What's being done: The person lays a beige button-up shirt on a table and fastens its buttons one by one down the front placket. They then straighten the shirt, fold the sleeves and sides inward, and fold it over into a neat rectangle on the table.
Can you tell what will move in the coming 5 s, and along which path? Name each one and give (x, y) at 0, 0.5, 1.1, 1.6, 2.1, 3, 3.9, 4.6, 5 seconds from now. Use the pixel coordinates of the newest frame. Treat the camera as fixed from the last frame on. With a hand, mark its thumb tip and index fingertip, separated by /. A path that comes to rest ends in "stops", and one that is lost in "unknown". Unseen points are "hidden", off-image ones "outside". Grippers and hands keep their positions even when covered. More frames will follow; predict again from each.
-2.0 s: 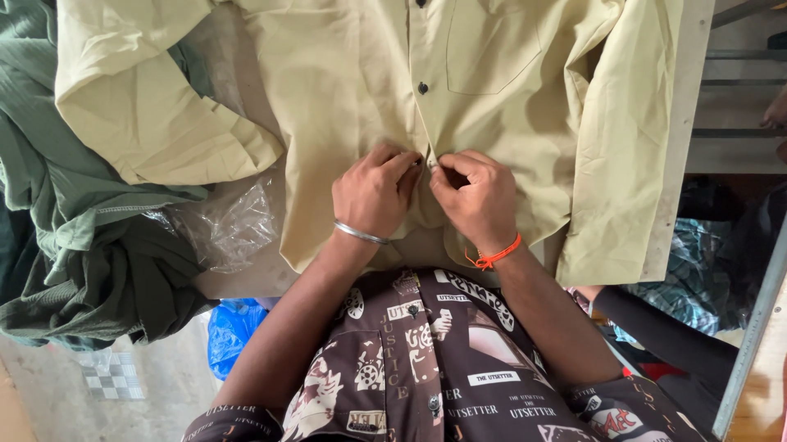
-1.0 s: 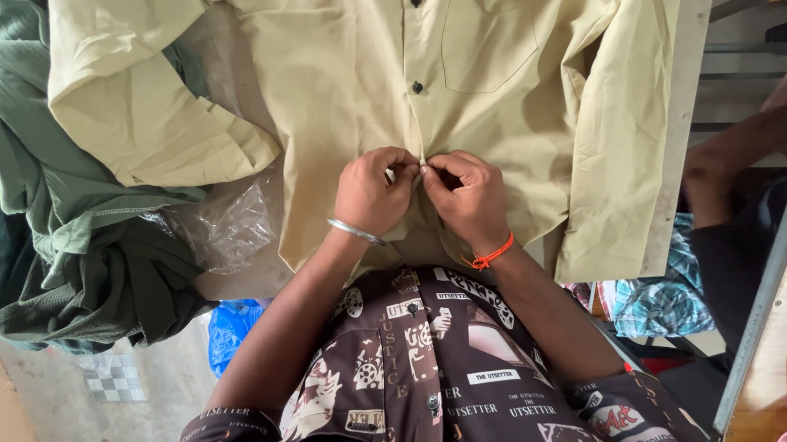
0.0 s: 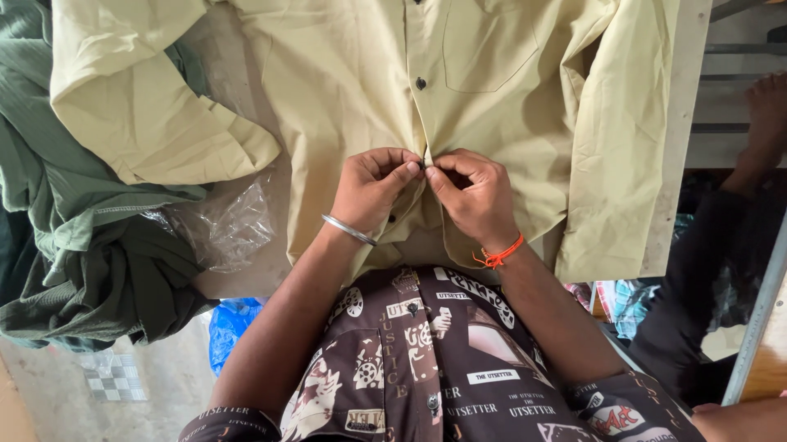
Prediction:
beige button-up shirt: (416, 104) (418, 104) (411, 105) (409, 109) (412, 111) (411, 69) (414, 67) (404, 81) (399, 79)
left hand: (414, 165)/(420, 164) (416, 164)/(418, 162) (419, 172)/(412, 162) (404, 170)/(401, 151) (409, 171)/(392, 141) (366, 88)/(349, 33) (315, 179)/(314, 175) (353, 217)/(355, 194) (336, 200)/(330, 190)
right hand: (431, 170)/(431, 167) (435, 173)/(433, 167) (431, 178)/(424, 165) (423, 177)/(424, 170) (436, 159)/(433, 161) (490, 76)/(506, 45) (519, 233)/(487, 216) (427, 245)/(411, 225) (425, 219)/(404, 206)

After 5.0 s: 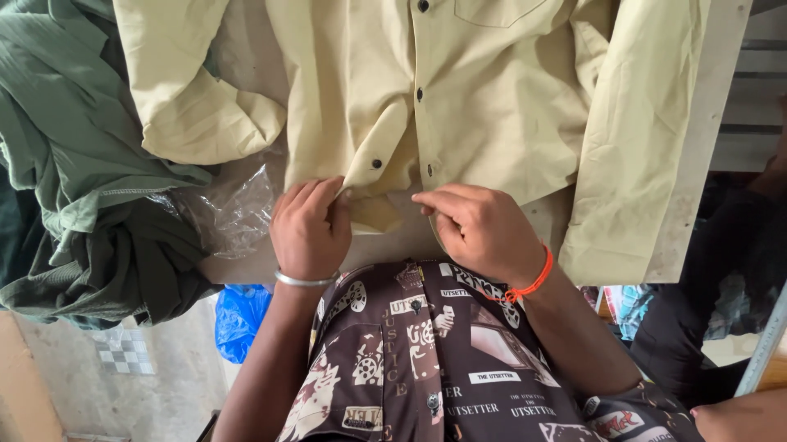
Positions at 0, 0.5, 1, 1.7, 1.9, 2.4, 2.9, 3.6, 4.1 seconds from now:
beige button-up shirt: (417, 65) (415, 65) (413, 67) (420, 53) (417, 51) (419, 62) (419, 62) (418, 30) (419, 32)
left hand: (346, 191)/(340, 180) (352, 187)/(342, 173) (319, 200)/(334, 183) (392, 169)/(385, 107) (364, 173)/(369, 125) (299, 294)/(270, 281) (321, 325)/(314, 294) (358, 194)/(351, 173) (348, 227)/(353, 204)
right hand: (437, 214)/(416, 199) (390, 281)/(387, 266) (428, 343)/(395, 320) (427, 130)/(451, 71) (425, 124)/(452, 65) (427, 132)/(453, 74) (426, 136)/(451, 78) (444, 195)/(444, 179) (476, 215)/(464, 197)

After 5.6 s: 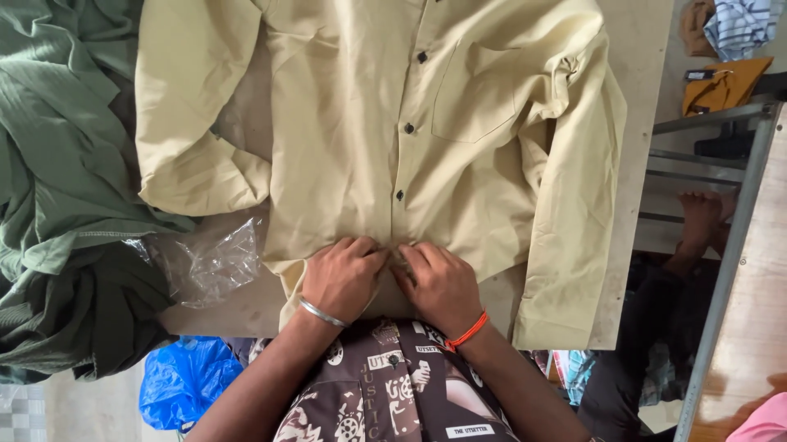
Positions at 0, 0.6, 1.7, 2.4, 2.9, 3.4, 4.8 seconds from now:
right hand: (395, 271)/(402, 246) (410, 264)/(407, 253) (408, 258)/(406, 253) (410, 267)/(403, 257) (412, 273)/(401, 264) (401, 266)/(400, 252) (401, 263)/(403, 252)

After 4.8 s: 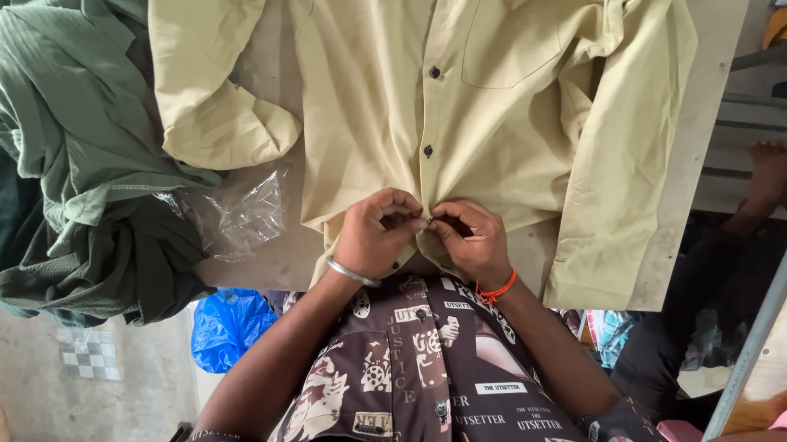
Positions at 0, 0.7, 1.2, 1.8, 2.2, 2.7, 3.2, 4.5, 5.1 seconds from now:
beige button-up shirt: (428, 103) (429, 109) (429, 104) (438, 51) (439, 60) (434, 71) (433, 88) (439, 91) (440, 90)
left hand: (424, 226)/(416, 211) (420, 225)/(417, 214) (374, 160)/(363, 107) (408, 210)/(387, 188) (377, 246)/(385, 230) (381, 290)/(399, 259) (406, 258)/(413, 241) (432, 242)/(436, 233) (432, 242)/(439, 233)
right hand: (435, 221)/(436, 211) (433, 228)/(437, 217) (503, 157)/(541, 105) (454, 225)/(496, 204) (515, 233)/(515, 223) (524, 264)/(526, 234) (442, 261)/(454, 243) (447, 241)/(452, 239) (448, 236)/(455, 234)

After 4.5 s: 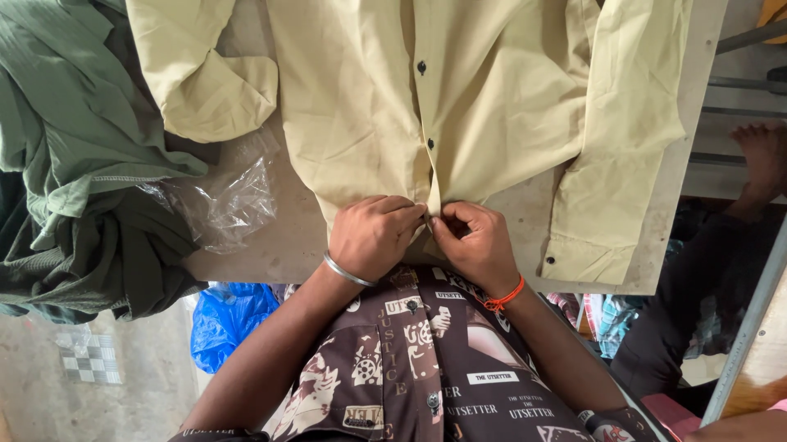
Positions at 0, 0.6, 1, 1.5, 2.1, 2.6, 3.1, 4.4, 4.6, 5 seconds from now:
beige button-up shirt: (419, 64) (420, 62) (418, 65) (419, 65) (421, 66) (425, 69) (425, 71) (432, 78) (431, 80) (425, 84)
left hand: (418, 221)/(421, 212) (417, 220)/(425, 211) (417, 222)/(427, 210) (421, 222)/(428, 209) (428, 230)/(432, 212) (436, 227)/(431, 207) (432, 231)/(434, 223) (438, 238)/(444, 230) (439, 243)/(454, 222) (407, 216)/(415, 196)
right hand: (433, 220)/(439, 218) (434, 214)/(441, 212) (436, 211)/(443, 210) (436, 212)/(440, 210) (439, 218)/(437, 212) (445, 224)/(442, 214) (444, 229)/(441, 220) (461, 227)/(468, 227) (458, 231)/(466, 232) (467, 225)/(471, 224)

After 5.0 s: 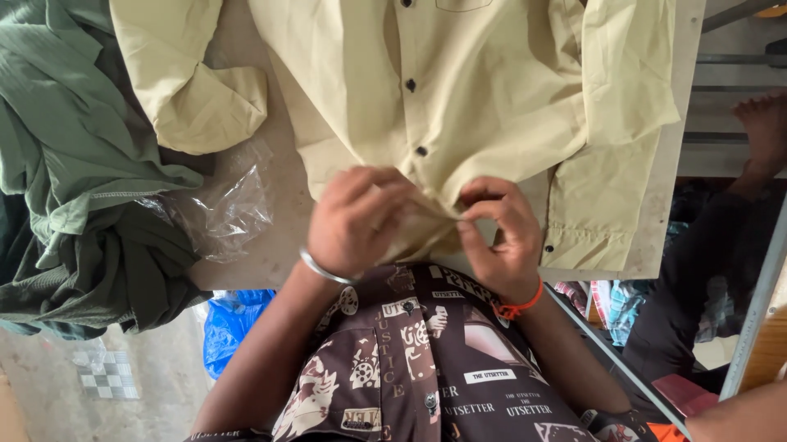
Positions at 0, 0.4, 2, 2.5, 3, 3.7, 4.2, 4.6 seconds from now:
beige button-up shirt: (411, 77) (448, 73) hidden hidden (303, 58) (315, 104) (302, 187) (313, 179)
left hand: (403, 211)/(409, 190) (187, 121)/(165, 87) unknown
right hand: (462, 216)/(466, 214) (524, 207)/(510, 197) unknown

